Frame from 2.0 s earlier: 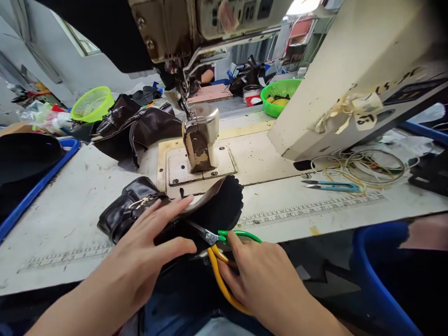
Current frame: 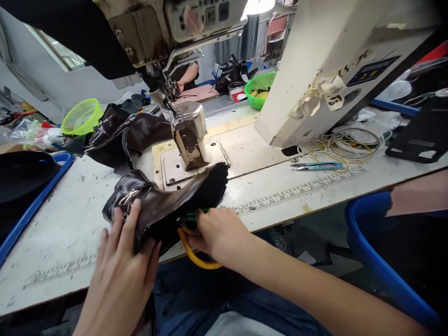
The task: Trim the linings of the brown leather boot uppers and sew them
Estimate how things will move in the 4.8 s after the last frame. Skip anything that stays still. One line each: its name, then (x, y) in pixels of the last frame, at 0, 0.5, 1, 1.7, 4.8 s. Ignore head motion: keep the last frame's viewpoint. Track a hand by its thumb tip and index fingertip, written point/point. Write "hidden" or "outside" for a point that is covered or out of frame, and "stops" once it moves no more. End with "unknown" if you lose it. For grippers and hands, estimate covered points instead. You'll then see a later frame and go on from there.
scissors with green and yellow handles: (182, 227) (209, 216) (205, 223) (204, 228) (259, 258)
left hand: (155, 245)/(154, 243) (157, 230)/(161, 226) stops
right hand: (195, 234)/(206, 227) (222, 218)/(226, 207) (225, 220)/(225, 218) (218, 237)/(222, 225) (281, 270)/(283, 267)

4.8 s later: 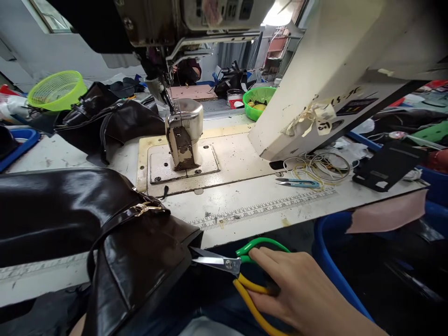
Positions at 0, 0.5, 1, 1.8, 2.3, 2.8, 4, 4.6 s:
scissors with green and yellow handles: (237, 267) (215, 257) (198, 252) (189, 247) (214, 213) (177, 219) (249, 230) (248, 223)
brown leather boot upper with buckle: hidden hidden (108, 228) (89, 216) (175, 244) hidden (190, 262) (188, 263)
right hand: (256, 280)/(259, 278) (230, 269)/(239, 266) (208, 270)/(213, 253) (209, 264)/(213, 252) (226, 225)/(224, 215) (189, 241)/(190, 232) (261, 234)/(266, 225) (254, 223)/(264, 219)

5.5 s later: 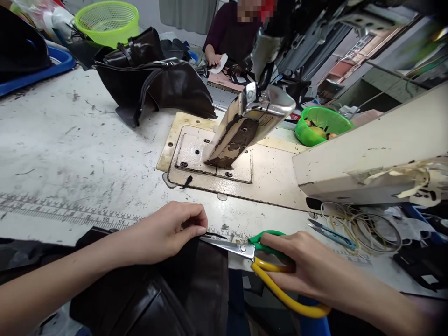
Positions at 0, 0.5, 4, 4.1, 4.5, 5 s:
scissors with green and yellow handles: (251, 253) (228, 246) hidden (275, 198) (240, 308) (211, 281)
brown leather boot upper with buckle: (168, 289) (155, 303) hidden hidden hidden hidden
brown leather boot upper with buckle: hidden hidden (175, 237) (174, 236) (184, 220) (174, 213)
thin black lining strip: (209, 234) (205, 223) hidden hidden hidden hidden
left hand: (205, 227)/(201, 235) (211, 219)/(204, 224) (143, 275)/(154, 237) (151, 254)/(175, 216) (168, 257)/(193, 246) (174, 249)/(179, 244)
right hand: (262, 266)/(280, 268) (239, 261)/(255, 257) unknown

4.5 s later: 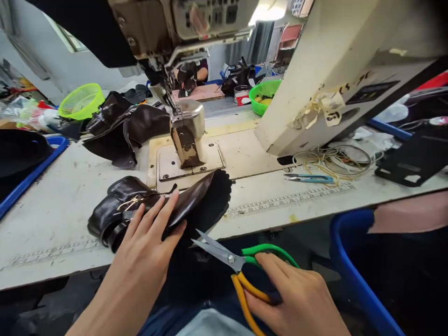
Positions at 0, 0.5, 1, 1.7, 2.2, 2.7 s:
scissors with green and yellow handles: (238, 264) (212, 254) (196, 244) (167, 225) (199, 219) (192, 216)
brown leather boot upper with buckle: (168, 213) (162, 212) (173, 206) (150, 208) (153, 197) (154, 198)
left hand: (162, 240)/(183, 229) (168, 236)/(176, 234) (161, 214)/(163, 216) (140, 244)/(141, 239) (141, 230)/(152, 218) (146, 223)/(150, 222)
right hand: (251, 280)/(255, 266) (235, 266)/(233, 264) (207, 259)/(216, 255) (173, 235)/(183, 229) (213, 223)/(221, 216) (213, 209)/(213, 209)

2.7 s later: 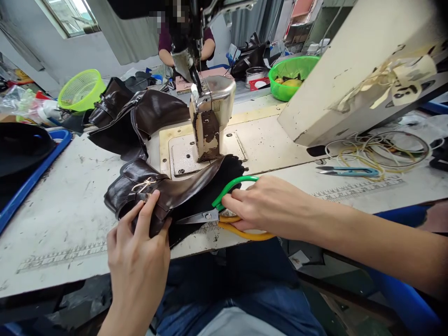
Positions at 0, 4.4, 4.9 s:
scissors with green and yellow handles: (216, 216) (226, 249) (212, 235)
brown leather boot upper with buckle: (171, 196) (140, 220) (158, 229)
left hand: (166, 224)/(169, 222) (228, 231)/(232, 236) unknown
right hand: (240, 208)/(240, 208) (230, 261)/(234, 252) (221, 245)/(231, 237)

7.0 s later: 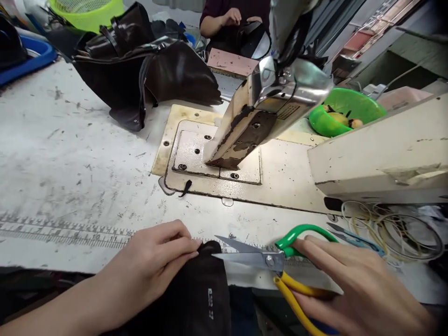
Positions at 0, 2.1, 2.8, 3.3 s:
scissors with green and yellow handles: hidden (231, 241) (188, 255) (194, 230)
brown leather boot upper with buckle: (189, 303) outside outside outside
thin black lining strip: hidden (190, 248) (149, 228) outside
left hand: (187, 250)/(200, 253) (192, 241)/(190, 246) (161, 196)/(164, 199) (105, 294)/(101, 278)

